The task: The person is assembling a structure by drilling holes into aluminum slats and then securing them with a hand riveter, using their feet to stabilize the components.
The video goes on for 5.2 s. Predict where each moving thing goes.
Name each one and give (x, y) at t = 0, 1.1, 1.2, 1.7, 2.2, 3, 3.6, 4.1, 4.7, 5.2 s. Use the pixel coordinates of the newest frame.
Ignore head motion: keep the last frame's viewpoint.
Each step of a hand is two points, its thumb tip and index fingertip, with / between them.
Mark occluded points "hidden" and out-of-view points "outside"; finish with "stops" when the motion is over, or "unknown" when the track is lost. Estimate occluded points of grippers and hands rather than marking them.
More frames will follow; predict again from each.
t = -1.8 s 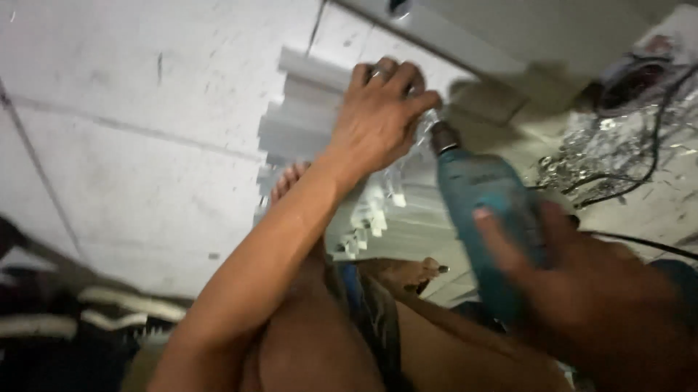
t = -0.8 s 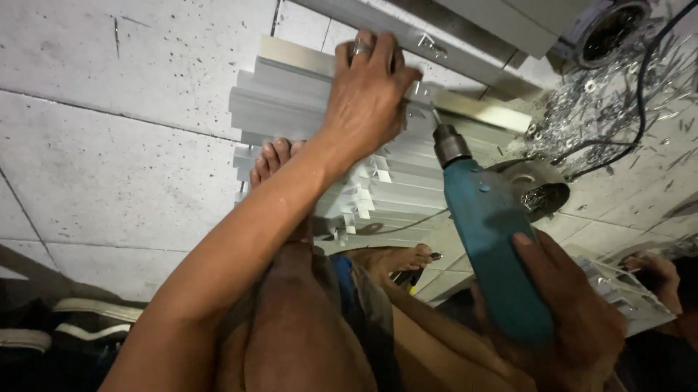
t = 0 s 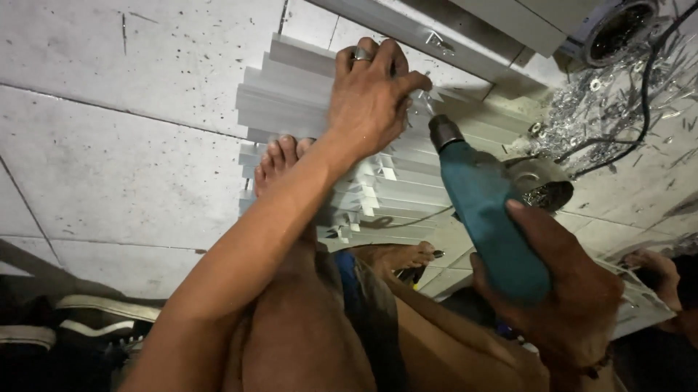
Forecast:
teal electric drill: (485, 207) (470, 215) (470, 212) (503, 275) (487, 259) (473, 233) (469, 227) (471, 225) (485, 266) (466, 236)
aluminum slat with bracket: (421, 96) (419, 103) (420, 103) (419, 117) (432, 109) (442, 54) stops
aluminum slat with bracket: hidden hidden hidden hidden (424, 132) (419, 120) (419, 118) (424, 125) (435, 76) (435, 76)
left hand: (402, 98)/(423, 86) (406, 109)/(422, 93) (407, 108)/(423, 94) (403, 114)/(424, 103) (409, 128)/(422, 114) (404, 122)/(423, 110) (399, 127)/(424, 111) (414, 133)/(427, 117) (404, 129)/(422, 111) (389, 130)/(416, 116)
right hand: (481, 269)/(516, 210) (493, 251)/(460, 212) (491, 256)/(465, 213) (554, 334)/(539, 289) (491, 326)/(519, 265) (468, 283)/(498, 229) (481, 271)/(462, 226) (490, 267)/(471, 216) (503, 346)/(516, 274) (466, 288)/(484, 231)

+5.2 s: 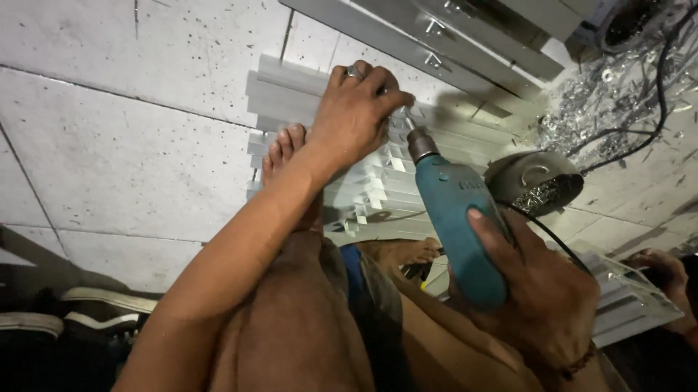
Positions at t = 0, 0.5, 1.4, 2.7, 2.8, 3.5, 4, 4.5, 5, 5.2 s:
teal electric drill: (456, 218) (428, 215) (481, 274) (458, 219) (458, 221) (443, 257) (428, 218) (427, 221) (412, 203) (414, 203)
aluminum slat with bracket: (404, 111) (396, 116) (403, 83) (410, 67) stops
aluminum slat with bracket: hidden hidden hidden (413, 120) (410, 120) (391, 107) (394, 82) stops
left hand: (379, 114)/(406, 99) (380, 118)/(400, 102) (384, 91)/(396, 78) (381, 120)/(405, 113) (378, 123)/(400, 115) (371, 116)/(390, 100) (365, 116)/(380, 97) (360, 114)/(380, 105) (363, 120)/(378, 108) (364, 120)/(378, 108)
right hand: (457, 273)/(472, 211) (448, 242)/(406, 217) (539, 344)/(494, 290) (447, 231)/(445, 208) (449, 239)/(444, 215) (466, 330)/(440, 270) (428, 279)/(441, 216) (440, 303)/(425, 211) (437, 238)/(397, 203) (433, 229)/(395, 200)

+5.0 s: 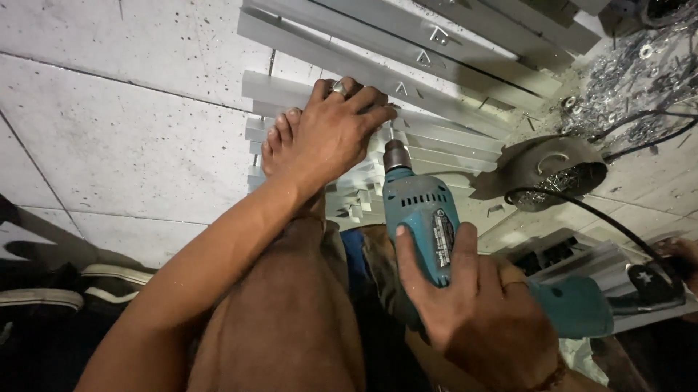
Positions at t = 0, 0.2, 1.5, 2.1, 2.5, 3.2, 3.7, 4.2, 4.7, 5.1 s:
teal electric drill: (423, 226) (425, 225) (436, 252) (416, 248) (415, 240) (443, 289) (451, 280) (442, 263) stops
aluminum slat with bracket: (388, 118) (389, 118) (403, 113) stops
aluminum slat with bracket: hidden hidden (390, 148) (389, 138) (384, 137) (392, 137) (416, 130) stops
left hand: (371, 125)/(388, 112) (373, 125)/(387, 112) (373, 147)/(393, 131) (367, 152)/(392, 128) (370, 150)/(389, 131) (378, 147)/(390, 128) (380, 158)/(378, 143) (381, 159)/(400, 151) (376, 164)/(397, 155) (380, 167)/(398, 159)
right hand: (449, 264)/(407, 227) (445, 254)/(404, 222) (436, 299)/(440, 256) (435, 283)/(395, 249) (434, 270)/(393, 242) (481, 343)/(438, 291) (451, 336)/(452, 284) (456, 306)/(443, 269) (466, 286)/(429, 264) (471, 281)/(427, 264)

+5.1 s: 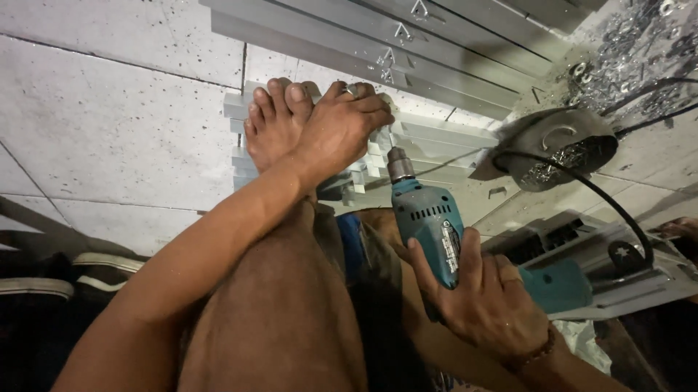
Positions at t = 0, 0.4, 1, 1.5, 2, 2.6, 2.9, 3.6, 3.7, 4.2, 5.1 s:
teal electric drill: (431, 234) (434, 221) outside outside (577, 285) (467, 265) (442, 246) (435, 236) (436, 237) (413, 229) (445, 271)
aluminum slat with bracket: (386, 123) (383, 112) (398, 100) (390, 96) (402, 87) (411, 106) (411, 106) (411, 106) (411, 106) (411, 106) hidden
aluminum slat with bracket: hidden hidden hidden hidden hidden (380, 117) (385, 117) (381, 119) (382, 124) (378, 124) (397, 102)
left hand: (365, 127)/(385, 117) (367, 121)/(387, 109) (378, 140)/(404, 109) (368, 133)/(376, 113) (370, 142)/(388, 107) (365, 125)/(369, 109) (373, 123)/(378, 108) (369, 129)/(382, 115) (369, 130)/(382, 115) (363, 130)/(378, 116) (377, 130)/(369, 117)
right hand: (466, 250)/(417, 233) (449, 295)/(436, 233) (667, 159)/outside (675, 93)/outside (603, 342)/(633, 289) (457, 312)/(495, 269) (435, 306)/(462, 255) (430, 303)/(443, 242) (432, 298)/(441, 232) (424, 275)/(394, 229) (451, 356)/(455, 279)

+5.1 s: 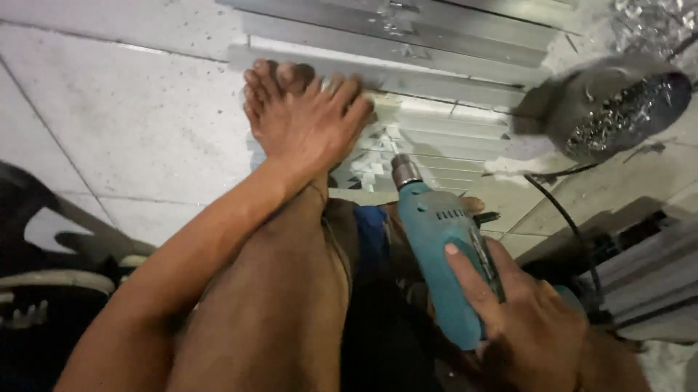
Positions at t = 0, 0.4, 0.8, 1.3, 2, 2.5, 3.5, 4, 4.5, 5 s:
teal electric drill: (447, 250) (436, 245) (431, 231) (419, 230) (366, 221) (387, 214) (488, 289) (422, 257) (402, 219) (404, 213)
aluminum slat with bracket: hidden (373, 120) (370, 117) (369, 123) (358, 127) (364, 123) (381, 109) hidden hidden hidden
left hand: (359, 110)/(352, 99) (360, 124)/(358, 117) (358, 119)/(360, 104) (357, 121)/(360, 111) (337, 123)/(341, 117) (340, 121)/(345, 112) (346, 143)/(335, 130) (344, 113)/(332, 109) (330, 119)/(348, 101) (334, 114)/(338, 105)
right hand: (463, 343)/(455, 256) (433, 322)/(438, 240) (427, 297)/(437, 230) (422, 312)/(424, 225) (394, 241)/(347, 219) (417, 251)/(369, 202) (484, 328)/(464, 289) (453, 304)/(422, 258) (402, 298)/(407, 222) (410, 295)/(401, 218)

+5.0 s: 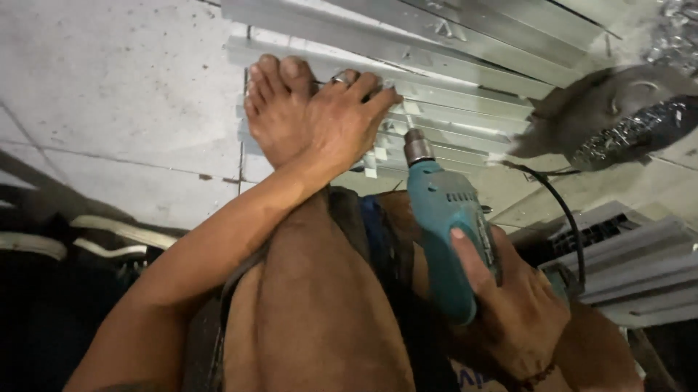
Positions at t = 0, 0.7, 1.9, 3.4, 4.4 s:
teal electric drill: (454, 226) (460, 228) (434, 224) (453, 263) (444, 239)
aluminum slat with bracket: hidden hidden (404, 102) (423, 94) (423, 94)
aluminum slat with bracket: hidden hidden hidden (410, 131) (406, 116)
left hand: (383, 105)/(390, 96) (368, 113)/(400, 79) (356, 104)/(363, 84) (396, 141)/(407, 123) (332, 103)/(317, 82)
right hand: (445, 304)/(457, 235) (463, 303)/(474, 234) (457, 250)/(421, 227) (462, 354)/(453, 268) (458, 305)/(448, 240)

